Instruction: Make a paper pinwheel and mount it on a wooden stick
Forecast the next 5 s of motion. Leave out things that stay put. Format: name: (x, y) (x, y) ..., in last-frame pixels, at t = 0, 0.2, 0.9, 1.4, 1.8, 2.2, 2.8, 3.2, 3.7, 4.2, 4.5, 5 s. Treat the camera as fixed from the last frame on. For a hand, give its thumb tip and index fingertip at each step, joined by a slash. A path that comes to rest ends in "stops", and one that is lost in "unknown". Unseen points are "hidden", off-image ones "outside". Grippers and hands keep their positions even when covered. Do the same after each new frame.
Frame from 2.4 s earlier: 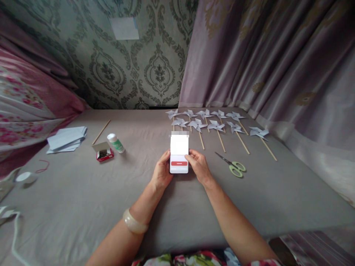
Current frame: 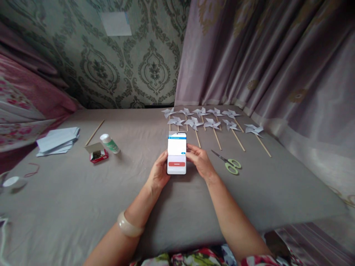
right hand: (184, 153)/(181, 147) (184, 154)/(181, 147) (185, 152)/(181, 146) (181, 158)/(178, 145) (174, 163)/(176, 149) (173, 161)/(177, 149) stops

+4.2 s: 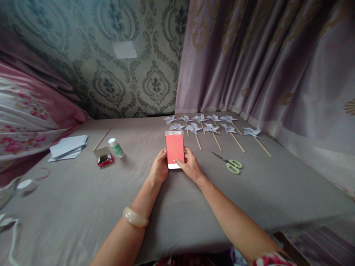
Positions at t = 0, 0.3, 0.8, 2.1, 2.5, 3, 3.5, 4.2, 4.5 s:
right hand: (175, 160)/(179, 149) (175, 160)/(179, 149) (175, 160)/(179, 149) (180, 157)/(180, 150) (182, 159)/(178, 150) (183, 168)/(177, 151) (183, 167)/(177, 151) (185, 161)/(178, 152) (184, 168)/(178, 151)

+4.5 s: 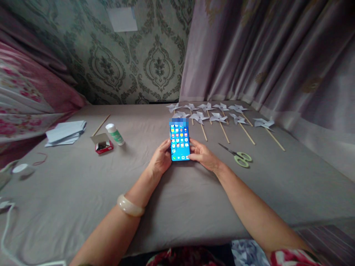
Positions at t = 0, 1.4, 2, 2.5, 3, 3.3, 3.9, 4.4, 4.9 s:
smartphone: (180, 140) (187, 144) (184, 142) (183, 142) (186, 143) (186, 143) (185, 143) (191, 147) (193, 148)
left hand: (174, 139)/(176, 139) (181, 144)/(183, 142) (178, 143)/(181, 139) (177, 142)/(179, 139) (180, 143)/(183, 140) (180, 144)/(183, 140) (179, 143)/(182, 140) (184, 146)/(187, 143) (187, 146)/(189, 145)
right hand: (187, 158)/(182, 140) (195, 140)/(192, 135) (189, 149)/(190, 132) (190, 152)/(184, 136) (186, 148)/(188, 142) (188, 148)/(188, 143) (190, 147)/(186, 143) (199, 138)/(196, 131) (203, 135)/(202, 128)

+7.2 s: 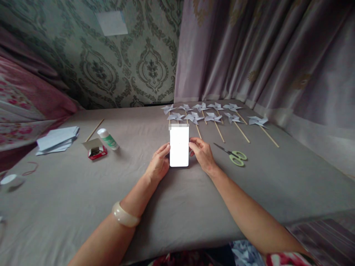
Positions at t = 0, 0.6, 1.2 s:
right hand: (189, 144)/(187, 143) (185, 146)/(186, 141) (184, 149)/(186, 141)

